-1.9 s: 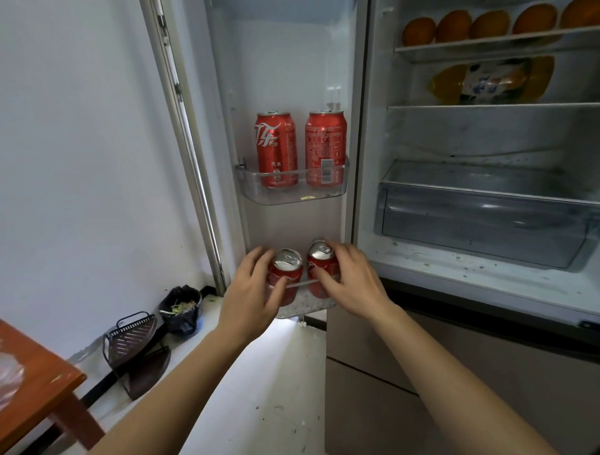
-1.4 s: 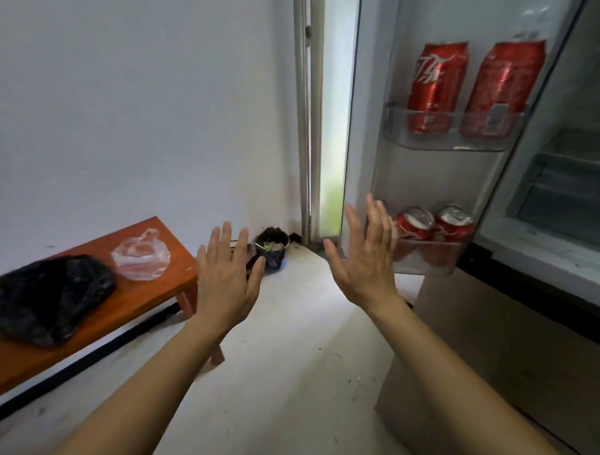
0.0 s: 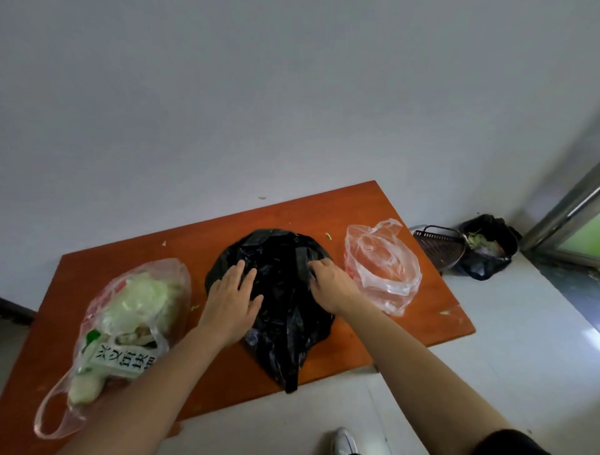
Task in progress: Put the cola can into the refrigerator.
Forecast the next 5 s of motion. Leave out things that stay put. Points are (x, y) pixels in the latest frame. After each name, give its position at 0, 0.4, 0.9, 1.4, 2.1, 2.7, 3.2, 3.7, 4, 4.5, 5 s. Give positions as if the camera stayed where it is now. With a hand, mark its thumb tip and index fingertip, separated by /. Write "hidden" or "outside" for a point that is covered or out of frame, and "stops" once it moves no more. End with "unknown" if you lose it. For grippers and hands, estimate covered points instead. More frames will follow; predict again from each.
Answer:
blue Pepsi can: hidden hidden (300, 295) (298, 267) (483, 388) hidden hidden hidden hidden hidden hidden
black plastic bag: (277, 300) (269, 287) (280, 299) (278, 282) (308, 266) stops
left hand: (261, 292)/(251, 265) (265, 289)/(268, 268) (258, 303)/(270, 279) (260, 278)/(268, 259) (393, 300)/(409, 260) unknown
right hand: (315, 277)/(311, 261) (288, 286)/(287, 269) (290, 299)/(308, 289) (283, 270)/(309, 258) (471, 370)/(553, 385) unknown

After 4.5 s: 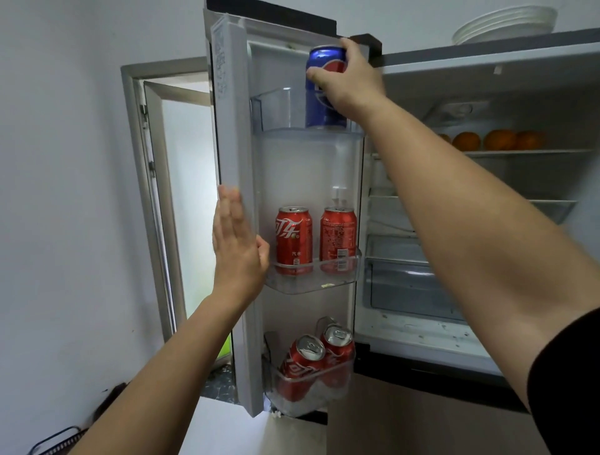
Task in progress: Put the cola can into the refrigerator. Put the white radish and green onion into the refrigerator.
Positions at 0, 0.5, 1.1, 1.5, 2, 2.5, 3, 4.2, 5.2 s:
left hand: (258, 238)/(232, 186) (257, 241)/(233, 199) (230, 427)/(211, 390) outside unknown
right hand: (311, 70)/(339, 41) (338, 253)/(354, 219) (291, 403)/(306, 356) outside/(241, 398) unknown

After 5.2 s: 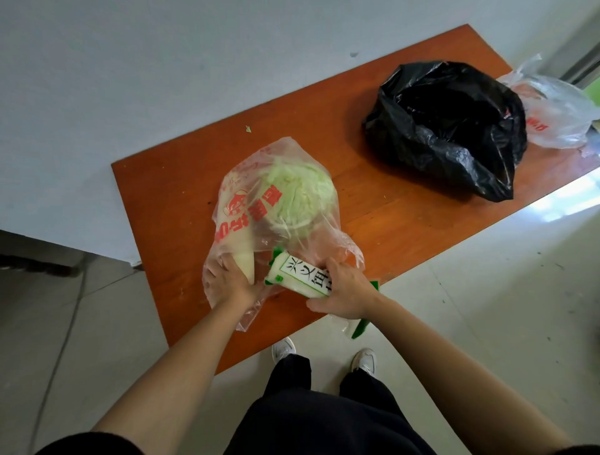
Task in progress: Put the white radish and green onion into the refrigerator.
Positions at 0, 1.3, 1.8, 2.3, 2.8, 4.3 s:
clear plastic bag with red print: (277, 225) (323, 281) (323, 281) hidden hidden hidden
white radish: (238, 251) (289, 266) (503, 204) outside hidden hidden
green and white food packet: (314, 283) (361, 270) (547, 312) outside outside hidden
left hand: (274, 280)/(221, 255) (256, 214)/(175, 196) (582, 59)/(497, 24) outside unknown
right hand: (308, 301)/(318, 272) (334, 265)/(331, 257) (537, 312)/(496, 276) outside outside unknown

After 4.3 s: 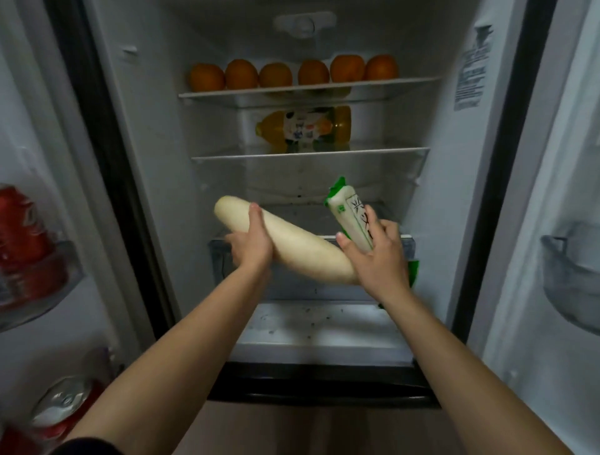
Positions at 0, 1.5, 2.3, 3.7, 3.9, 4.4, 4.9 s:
white radish: (289, 243) (285, 207) (282, 199) (289, 201) stops
green and white food packet: (364, 233) (346, 209) (359, 200) stops
left hand: (252, 202)/(237, 231) (268, 199)/(258, 209) (285, 192)/(282, 189) (275, 246)/(263, 244) (279, 245)/(262, 241) (278, 272)/(259, 252) (203, 369)/(182, 333)
right hand: (340, 233)/(370, 205) (335, 211)/(345, 198) (352, 209)/(348, 194) (340, 215)/(344, 216) (342, 245)/(347, 237) (339, 276)/(350, 246) (253, 335)/(272, 290)

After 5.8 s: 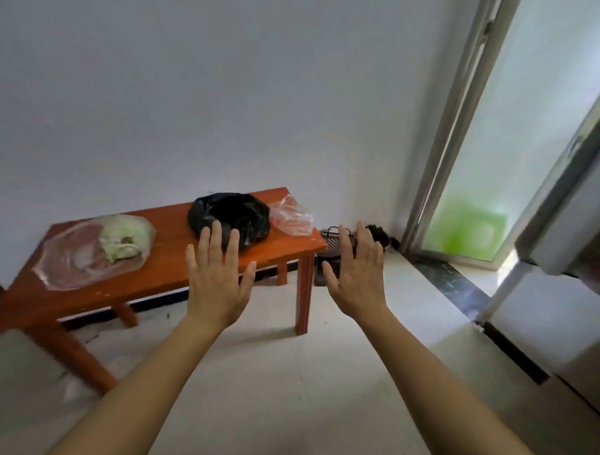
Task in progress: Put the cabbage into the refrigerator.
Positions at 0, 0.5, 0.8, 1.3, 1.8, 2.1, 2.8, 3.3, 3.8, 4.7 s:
clear plastic bag with red print: (92, 251) (92, 251) (92, 251) (90, 238) (102, 242) (103, 231) (112, 235) (97, 216) (95, 201) (95, 201)
pale green cabbage: (126, 237) (126, 237) (126, 237) (126, 237) (123, 236) (123, 231) (142, 244) (136, 235) (134, 232) (133, 209)
left hand: (251, 263)/(232, 234) (186, 201)/(169, 188) (136, 197)/(120, 186) (83, 210)/(83, 216) (99, 226)/(101, 226) (100, 209)/(100, 212) (118, 225)/(120, 232) (119, 208)/(122, 219) (123, 210)/(134, 221) (116, 190)/(126, 200)
right hand: (325, 261)/(344, 229) (246, 198)/(257, 176) (187, 191)/(195, 173) (116, 211)/(114, 210) (133, 218)/(136, 213) (138, 205)/(144, 210) (153, 218)/(154, 230) (145, 213)/(152, 221) (138, 208)/(149, 211) (133, 178)/(155, 190)

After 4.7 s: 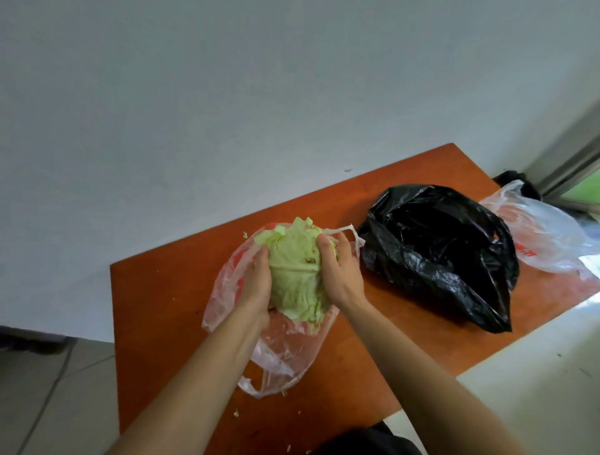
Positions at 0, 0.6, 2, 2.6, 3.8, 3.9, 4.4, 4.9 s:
pale green cabbage: (296, 270) (451, 326) hidden hidden hidden hidden hidden hidden
left hand: (267, 247)/(283, 258) (434, 274)/(407, 250) unknown
right hand: (322, 233)/(336, 229) (554, 345)/(525, 293) unknown

